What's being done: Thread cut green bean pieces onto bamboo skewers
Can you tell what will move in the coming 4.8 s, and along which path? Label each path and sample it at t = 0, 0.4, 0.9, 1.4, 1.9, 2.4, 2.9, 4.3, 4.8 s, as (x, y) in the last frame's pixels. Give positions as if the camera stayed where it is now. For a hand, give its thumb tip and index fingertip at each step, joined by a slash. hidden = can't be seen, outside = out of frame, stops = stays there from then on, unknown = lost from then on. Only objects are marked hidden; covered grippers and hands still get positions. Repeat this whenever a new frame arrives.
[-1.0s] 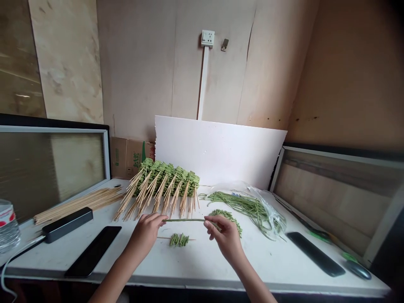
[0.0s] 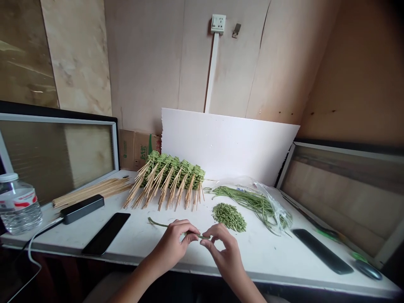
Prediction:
long green bean: (179, 230) (174, 232) (166, 231) (172, 234) (173, 231) (169, 235) (172, 240) (164, 238) (167, 239)
left hand: (199, 234)/(201, 237) (200, 242)/(204, 250) (194, 226)/(199, 232) (199, 235)/(199, 225) (198, 237)/(200, 237) (194, 242)/(204, 252) (197, 252)/(206, 265) (199, 232)/(205, 231) (201, 240)/(201, 227)
right hand: (203, 240)/(204, 239) (207, 238)/(205, 248) (210, 233)/(211, 235) (206, 238)/(203, 230) (205, 239)/(204, 235) (202, 243)/(203, 249) (205, 257)/(207, 260) (213, 232)/(213, 234) (214, 228)/(208, 232)

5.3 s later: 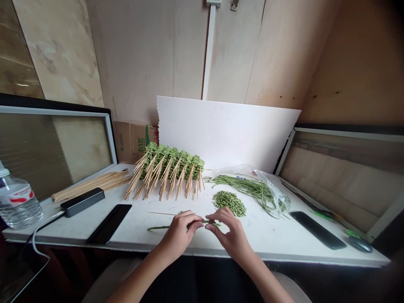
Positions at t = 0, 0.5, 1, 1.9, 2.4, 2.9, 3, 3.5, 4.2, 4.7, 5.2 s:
long green bean: (172, 226) (174, 222) (171, 222) (168, 226) (170, 225) (176, 225) (176, 225) (172, 231) (171, 221) (192, 231) (189, 224)
left hand: (202, 221)/(206, 222) (202, 230)/(206, 242) (199, 225)/(203, 235) (202, 219)/(205, 231) (201, 220)/(209, 219) (204, 224)/(205, 218) (204, 226)/(205, 217) (201, 229)/(208, 236) (203, 225)/(209, 226) (206, 230)/(209, 239) (201, 218)/(208, 219)
right hand: (208, 224)/(206, 219) (208, 230)/(209, 234) (208, 227)/(206, 226) (214, 216)/(212, 218) (217, 216)/(215, 219) (208, 223)/(205, 217) (206, 225)/(204, 221) (208, 225)/(207, 231) (209, 226)/(203, 225) (210, 227)/(210, 232) (220, 216)/(220, 218)

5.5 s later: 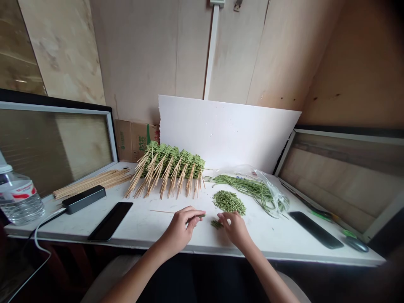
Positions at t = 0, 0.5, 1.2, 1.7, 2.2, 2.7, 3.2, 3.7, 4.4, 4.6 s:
long green bean: (191, 219) (196, 223) (189, 228) (192, 227) (206, 231) (200, 220) (200, 223) (200, 219) (201, 202) (200, 202)
left hand: (201, 216)/(207, 213) (208, 229)/(207, 213) (201, 229)/(209, 241) (205, 222)/(205, 234) (212, 226)/(208, 245) (204, 220)/(208, 218) (207, 225)/(205, 211) (200, 219)/(205, 218) (202, 205)/(206, 205) (200, 204)/(205, 205)
right hand: (220, 213)/(219, 223) (210, 223)/(207, 221) (211, 226)/(210, 234) (209, 227)/(208, 226) (214, 224)/(212, 229) (219, 215)/(219, 221) (207, 220)/(204, 215) (206, 219)/(204, 218) (207, 202)/(205, 202) (205, 201)/(203, 204)

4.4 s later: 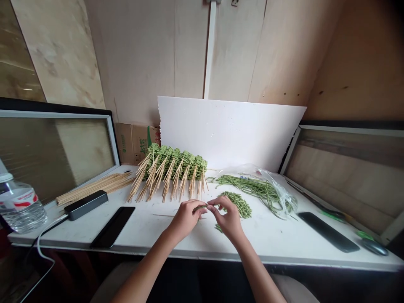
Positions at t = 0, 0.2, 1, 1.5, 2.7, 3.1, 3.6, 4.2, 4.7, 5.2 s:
long green bean: (204, 206) (203, 207) (205, 209) (196, 206) (214, 220) (215, 224) (214, 222) (205, 212) (211, 215) (212, 217)
left hand: (205, 210)/(209, 209) (203, 209)/(208, 210) (206, 206)/(209, 212) (201, 205)/(206, 204) (211, 219)/(217, 226) (216, 222)/(218, 230) (219, 219)/(219, 228) (210, 209)/(213, 213) (212, 217)/(214, 212) (215, 218)/(216, 212)
right hand: (210, 206)/(209, 207) (209, 206)/(207, 209) (210, 203)/(209, 206) (221, 216)/(227, 223) (218, 216)/(216, 221) (218, 220)/(217, 224) (217, 217)/(218, 223) (225, 216)/(228, 220) (228, 209)/(226, 223) (218, 217)/(217, 215)

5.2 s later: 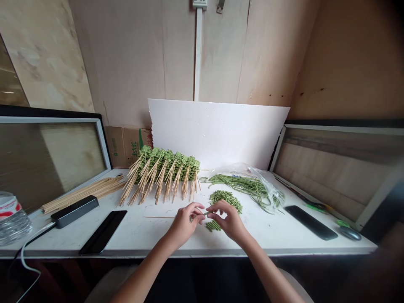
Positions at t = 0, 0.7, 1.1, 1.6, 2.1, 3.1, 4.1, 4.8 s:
bamboo skewer partly threaded with bean pieces: (177, 218) (177, 218) (177, 218) (177, 218) (177, 218) (182, 219) (203, 198) (210, 200)
left hand: (205, 215)/(206, 209) (206, 217)/(209, 224) (208, 215)/(211, 224) (212, 228)/(207, 230) (201, 204)/(202, 210) (177, 208)/(178, 208) (179, 200)/(180, 202) (184, 202)/(186, 205)
right hand: (208, 214)/(207, 212) (208, 217)/(207, 221) (209, 213)/(208, 218) (209, 211)/(208, 218) (217, 214)/(218, 218) (209, 209)/(208, 211) (228, 196)/(227, 192) (229, 195)/(226, 193)

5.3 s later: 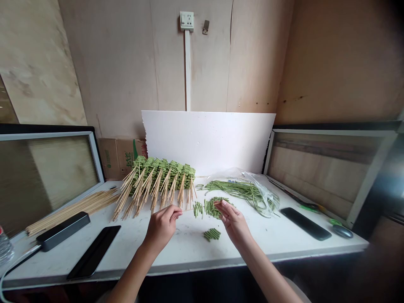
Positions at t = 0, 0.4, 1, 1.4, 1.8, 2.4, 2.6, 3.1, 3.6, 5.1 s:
left hand: (177, 212)/(180, 215) (176, 213)/(182, 216) (173, 215)/(183, 215) (172, 216)/(181, 216) (184, 214)/(189, 219) (187, 219)/(189, 225) (184, 219)/(187, 227) (181, 216)/(185, 221) (176, 223)/(186, 223) (171, 217)/(178, 216)
right hand: (222, 201)/(218, 202) (223, 202)/(219, 202) (222, 203)/(218, 201) (221, 204)/(218, 202) (225, 201)/(221, 199) (222, 203)/(220, 203) (221, 204)/(219, 203) (220, 205)/(217, 206) (221, 205)/(218, 206) (217, 230)/(217, 235)

